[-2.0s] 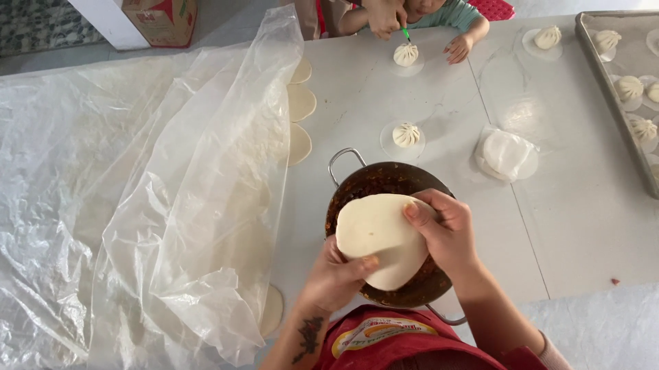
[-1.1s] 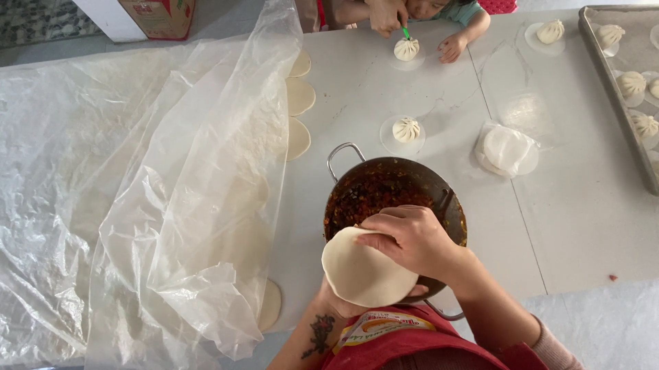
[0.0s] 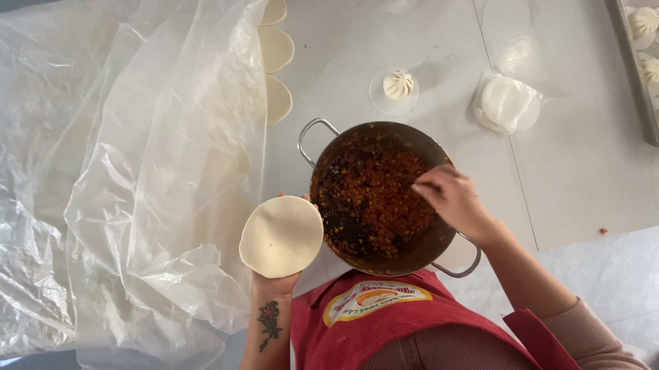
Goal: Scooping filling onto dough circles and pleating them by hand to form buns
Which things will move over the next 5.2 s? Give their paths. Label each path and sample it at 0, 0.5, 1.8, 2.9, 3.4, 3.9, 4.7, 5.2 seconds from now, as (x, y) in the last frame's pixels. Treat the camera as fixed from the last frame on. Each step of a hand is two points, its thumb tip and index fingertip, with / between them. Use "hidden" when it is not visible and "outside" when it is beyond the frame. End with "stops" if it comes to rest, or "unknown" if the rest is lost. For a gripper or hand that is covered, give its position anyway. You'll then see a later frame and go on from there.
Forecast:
dough circle pleated into a bun: (281, 236) (300, 232) (300, 228) (364, 196) (292, 219) (293, 220) (352, 195) (364, 191)
metal spoon: (422, 188) (431, 185) hidden (399, 193) (403, 197) (373, 224) (376, 202) (436, 180)
left hand: (284, 198)/(328, 199) (294, 194)/(336, 191) (288, 196)/(326, 184) (339, 165)/(360, 152) (279, 199)/(291, 183) (273, 207)/(284, 187) (329, 173)/(345, 158) (346, 159)/(366, 145)
right hand: (415, 187)/(415, 185) (447, 200)/(443, 199) (400, 228)/(398, 234) (451, 203)/(434, 192) (407, 189)/(407, 194) (392, 222)/(383, 220) (394, 243)/(394, 235) (507, 202)/(489, 186)

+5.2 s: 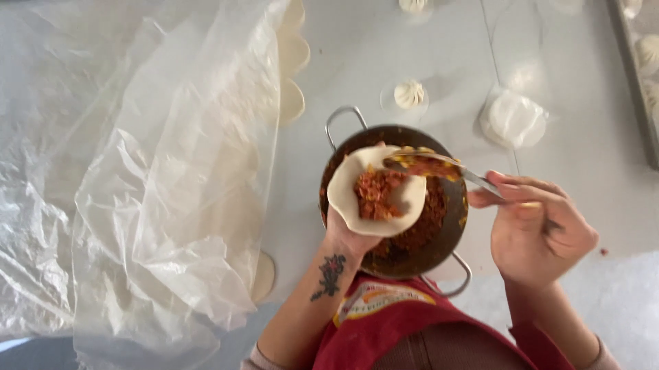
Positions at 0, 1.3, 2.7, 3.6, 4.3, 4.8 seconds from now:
dough circle pleated into a bun: (377, 191) (371, 207) (314, 218) (339, 199) (374, 193) (379, 215)
metal spoon: (458, 173) (427, 176) (399, 205) (411, 201) (489, 168) hidden
left hand: (361, 159)/(382, 147) (335, 174)/(367, 164) (283, 200)/(308, 183) (322, 182)/(338, 169) (356, 168)/(376, 149) (350, 177)/(383, 183)
right hand: (520, 204)/(502, 190) (416, 170)/(412, 166) (403, 206)/(402, 205) (452, 217)/(440, 208) (529, 170)/(512, 171) (421, 189)/(409, 179)

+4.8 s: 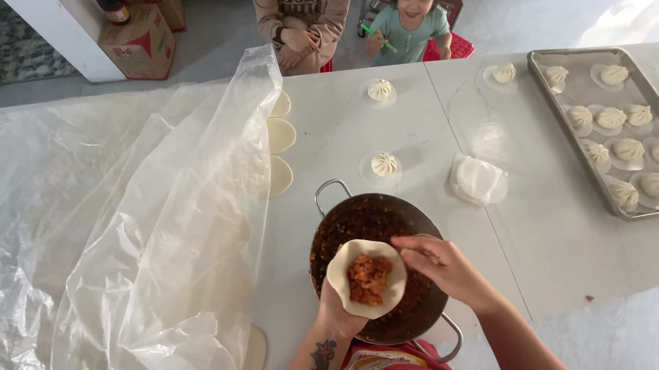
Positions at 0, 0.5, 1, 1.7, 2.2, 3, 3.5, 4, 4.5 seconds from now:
dough circle pleated into a bun: (368, 279) (367, 280) (373, 291) (370, 291) (369, 289) (368, 290) (351, 269) (354, 275) (361, 276)
left hand: (338, 243)/(368, 248) (329, 254)/(366, 254) (333, 256)/(378, 264) (355, 267)/(368, 260) (354, 266)/(369, 258) (360, 265)/(370, 253) (359, 266)/(347, 245) (359, 272)/(351, 248) (364, 275)/(369, 255)
right hand: (403, 251)/(391, 242) (391, 259)/(387, 257) (380, 269)/(381, 259) (377, 267)/(378, 262) (376, 269)/(373, 268) (372, 267)/(368, 267) (370, 264)/(372, 262) (372, 267)/(369, 264) (370, 268)/(368, 270)

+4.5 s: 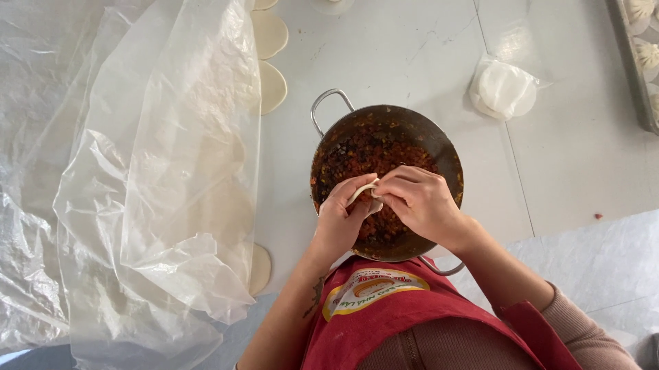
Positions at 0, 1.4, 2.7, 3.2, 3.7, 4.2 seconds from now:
dough circle pleated into a bun: (366, 198) (372, 200) (355, 180) (365, 183) (374, 191) (459, 174)
left hand: (369, 197)/(375, 175) (366, 194)/(381, 176) (355, 184)/(368, 162) (352, 183)/(363, 155) (343, 167)/(367, 155) (393, 196)/(378, 169)
right hand: (376, 189)/(375, 192) (382, 195)/(381, 202) (377, 187)/(365, 192) (374, 186)/(376, 188) (388, 192)/(391, 185) (480, 179)/(489, 170)

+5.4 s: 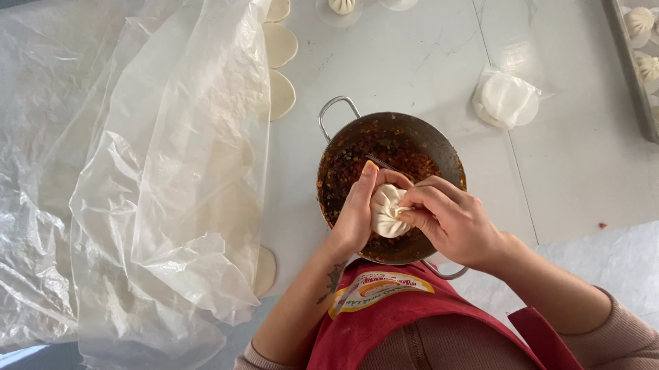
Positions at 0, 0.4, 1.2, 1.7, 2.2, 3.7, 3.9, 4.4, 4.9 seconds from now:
dough circle pleated into a bun: (389, 211) (390, 215) (391, 201) (382, 202) (385, 183) (366, 155) (358, 110) (387, 90) (374, 45)
round white paper liner: hidden hidden hidden hidden hidden (454, 29) (387, 61) (377, 63) (377, 63)
left hand: (369, 162)/(414, 184) (377, 171)/(413, 186) (375, 154)/(413, 166) (364, 154)/(407, 176) (369, 142)/(399, 150) (351, 105)/(379, 109) (338, 64)/(361, 66) (352, 48)/(367, 56) (263, 113)/(272, 110)
right hand: (400, 211)/(399, 203) (398, 216)/(400, 205) (396, 208)/(396, 195) (385, 220)/(384, 198) (393, 178)/(401, 173) (451, 39)/(443, 40) (382, 78)/(380, 56) (383, 93)/(376, 48) (359, 56)/(372, 8)

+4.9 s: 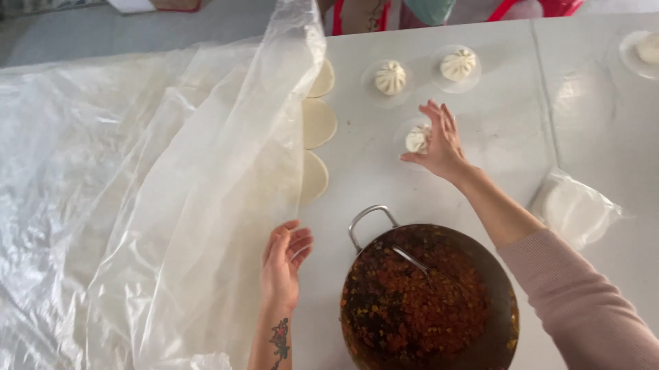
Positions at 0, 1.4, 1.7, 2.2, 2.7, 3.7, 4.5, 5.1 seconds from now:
metal spoon: (414, 262) (414, 262) (414, 262) (414, 262) (414, 262) hidden hidden (401, 308)
clear plastic sheet: (160, 211) (67, 241) (123, 244) stops
flat dough circle: (311, 177) (364, 290) (340, 352) outside outside (318, 325) (318, 321) (317, 314)
left hand: (285, 234)/(296, 224) (99, 242)/(54, 225) (310, 366)/(318, 319) (361, 366)/outside outside/(298, 346) (287, 296)/(331, 284) (287, 291)/(331, 281) (290, 281)/(333, 273)
right hand: (401, 158)/(422, 110) (391, 277)/(371, 244) (391, 327)/(375, 303) outside (460, 321)/(459, 300) (490, 314)/(488, 311) (441, 354)/(442, 357) (435, 337)/(436, 336)

